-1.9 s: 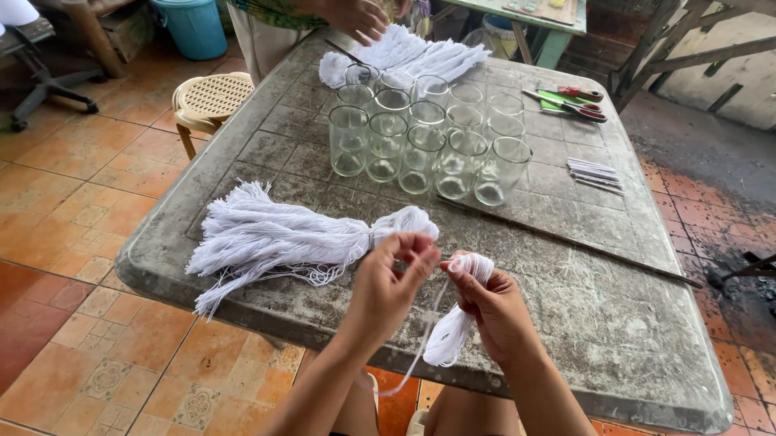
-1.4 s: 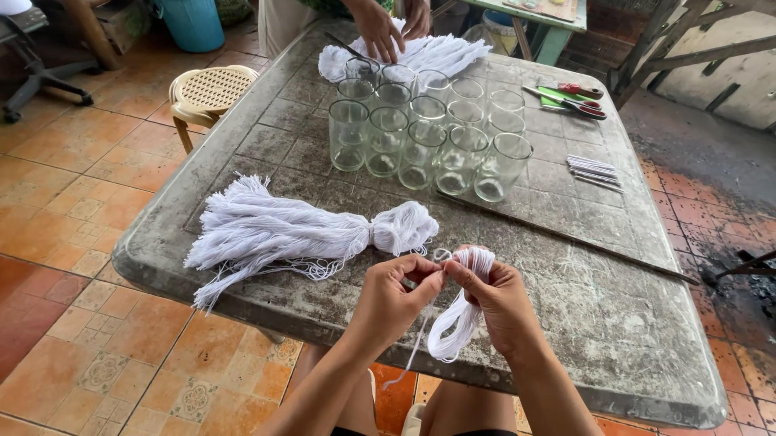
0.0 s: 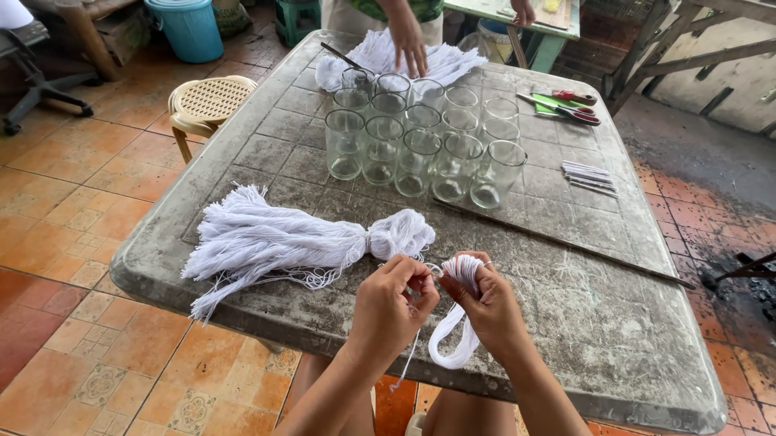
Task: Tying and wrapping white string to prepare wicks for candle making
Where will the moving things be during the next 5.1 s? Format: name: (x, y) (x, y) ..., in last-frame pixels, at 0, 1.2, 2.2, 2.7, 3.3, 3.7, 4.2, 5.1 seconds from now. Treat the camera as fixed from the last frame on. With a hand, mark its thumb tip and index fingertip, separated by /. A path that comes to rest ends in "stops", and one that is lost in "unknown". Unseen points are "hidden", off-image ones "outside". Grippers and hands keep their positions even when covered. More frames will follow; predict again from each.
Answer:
small hank of white wick strings: (463, 283) (463, 289) (464, 295) (532, 275) (582, 300) (539, 280) (518, 260) (439, 240)
single white wick string: (420, 325) (436, 318) (426, 334) (458, 283) hidden hidden hidden hidden
left hand: (427, 281)/(426, 284) (430, 291)/(431, 261) (440, 292)/(441, 285) (412, 318)/(418, 314) (486, 312)/(479, 333) (390, 264)/(378, 291) (477, 284)/(478, 222) (387, 243)/(381, 242)
right hand: (442, 282)/(444, 282) (451, 280)/(448, 281) (454, 282)/(443, 272) (582, 229)/(583, 234) (675, 289)/(663, 304) (679, 269)/(673, 268) (545, 225)/(536, 222) (411, 230)/(411, 222)

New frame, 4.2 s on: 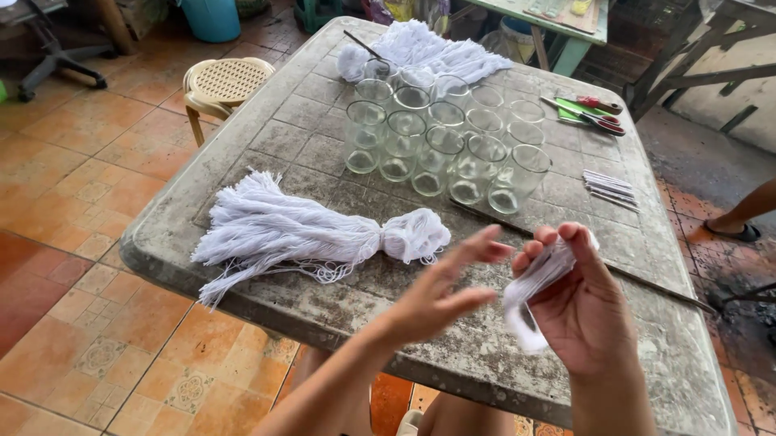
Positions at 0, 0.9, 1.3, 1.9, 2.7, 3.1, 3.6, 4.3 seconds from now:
small hank of white wick strings: (542, 271) (454, 242) (447, 242) (455, 237) (535, 294) (684, 338) (685, 324) (474, 309)
single white wick string: hidden hidden hidden hidden (494, 246) (581, 277) (541, 274) (390, 298)
left hand: (496, 292)/(501, 228) (399, 240)/(394, 239) (402, 241)/(396, 238) (404, 231)/(400, 235) (426, 268)/(409, 222) (434, 262)/(408, 215) (412, 285)/(433, 269) (379, 300)/(375, 286)
right hand: (575, 237)/(565, 234) (426, 229)/(427, 221) (415, 243)/(415, 230) (423, 241)/(426, 233) (532, 248)/(545, 254) (673, 247)/(692, 252) (661, 262)/(674, 274) (400, 301)/(404, 295)

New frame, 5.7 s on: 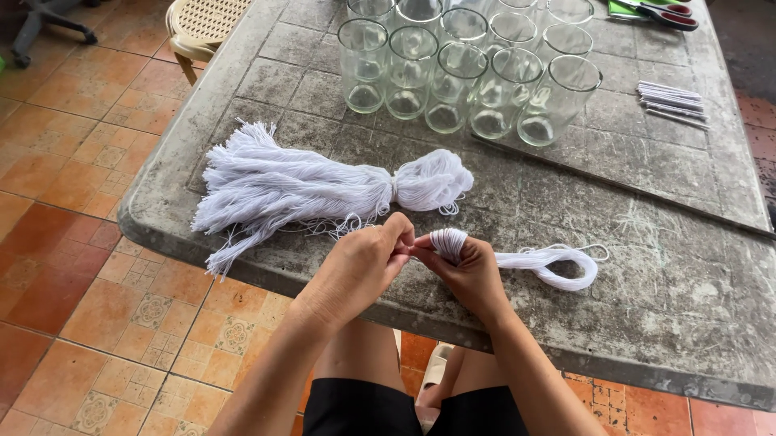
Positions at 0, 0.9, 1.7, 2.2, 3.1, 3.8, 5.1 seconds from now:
small hank of white wick strings: (497, 259) (500, 259) (505, 258) (568, 252) (536, 257) (543, 255) (516, 263)
single white wick string: (411, 248) (412, 246) (422, 255) (390, 221) (402, 237) (422, 249) (354, 299)
left hand: (405, 263)/(404, 246) (410, 240)/(404, 244) (418, 248)/(419, 253) (237, 191)/(236, 193) (492, 269)/(495, 248) (454, 267)/(456, 259) (461, 254)/(459, 260)
right hand: (412, 251)/(414, 242) (415, 252)/(420, 231) (420, 268)/(419, 241) (543, 263)/(532, 264) (491, 265)/(486, 264) (482, 249)/(482, 242) (464, 259)/(471, 262)

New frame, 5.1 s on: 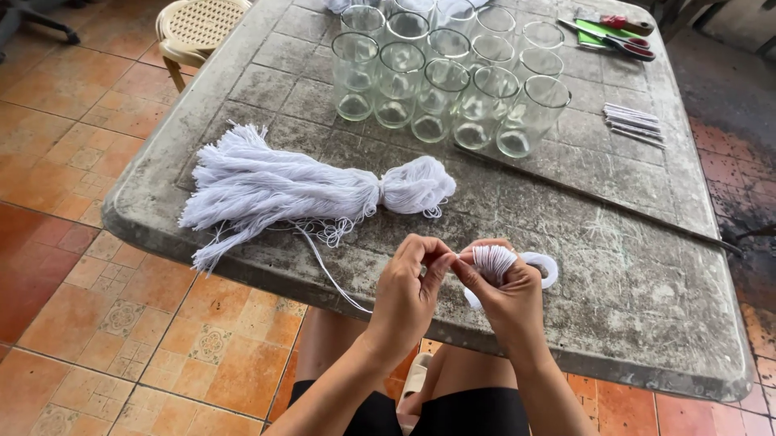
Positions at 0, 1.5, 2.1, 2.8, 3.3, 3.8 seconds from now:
small hank of white wick strings: (500, 263) (476, 266) (490, 271) (483, 265) (493, 267) (483, 271)
single white wick string: (346, 294) (410, 302) (439, 261) (456, 310) (441, 305) (436, 310)
left hand: (449, 253)/(447, 259) (419, 243)/(421, 247) (423, 247)/(425, 254) (439, 257)/(438, 269) (440, 276)/(436, 295) (442, 266)/(438, 266)
right hand: (452, 258)/(458, 261) (447, 268)/(443, 275) (446, 266)/(448, 272) (441, 275)/(442, 274) (448, 265)/(458, 271) (458, 281)/(438, 262)

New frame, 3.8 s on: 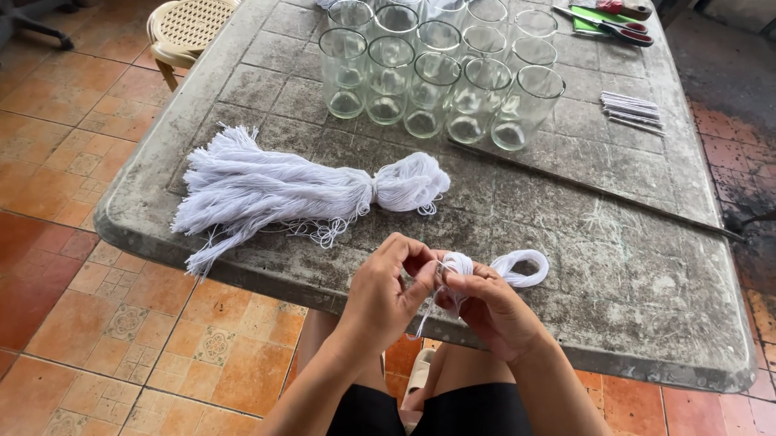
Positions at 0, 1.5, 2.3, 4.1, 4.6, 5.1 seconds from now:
small hank of white wick strings: (475, 268) (568, 251) (554, 250) hidden (637, 239) (561, 258)
single white wick string: (428, 309) (477, 252) hidden hidden hidden hidden
single white wick string: hidden hidden hidden hidden (564, 204) (467, 252)
left hand: (432, 264)/(429, 264) (393, 281)/(391, 290) (396, 256)/(405, 260) (445, 213)/(432, 162) (454, 259)/(476, 215) (364, 253)/(364, 247)
right hand: (449, 278)/(430, 259) (580, 225)/(572, 222) (773, 228)/(766, 236) unknown

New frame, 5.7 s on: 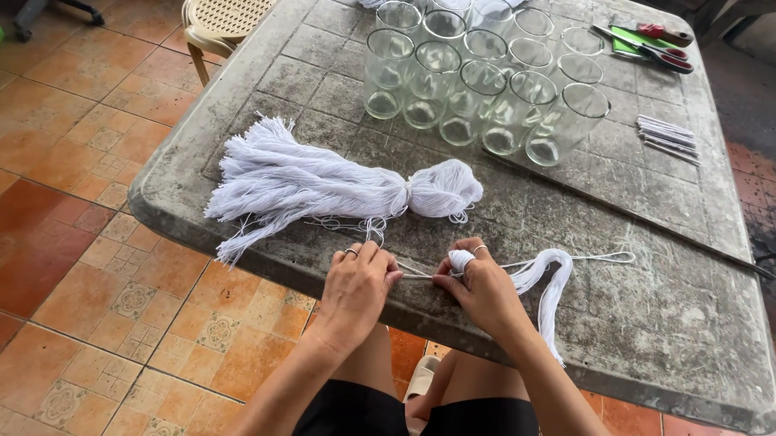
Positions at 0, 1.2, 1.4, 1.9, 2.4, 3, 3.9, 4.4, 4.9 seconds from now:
small hank of white wick strings: (524, 279) (525, 277) (524, 278) (549, 246) (530, 287) (643, 308) (601, 282) (542, 243) (554, 257)
single white wick string: (416, 274) (417, 267) (417, 266) (460, 257) (441, 249) (532, 243) (520, 318) (487, 235) (469, 267)
left hand: (403, 275)/(390, 275) (399, 256)/(391, 252) (401, 258)/(395, 246) (419, 258)/(407, 256) (377, 218)/(378, 214) (365, 214)/(361, 206) (517, 251)/(520, 235) (476, 241)/(474, 231) (477, 252)/(479, 249)
right hand: (436, 280)/(442, 276) (436, 280)/(441, 276) (436, 280)/(441, 276) (501, 247)/(513, 226) (512, 289)/(497, 294) (698, 270)/(700, 281) (568, 230)/(572, 226) (490, 241)/(493, 243) (507, 265)/(496, 266)

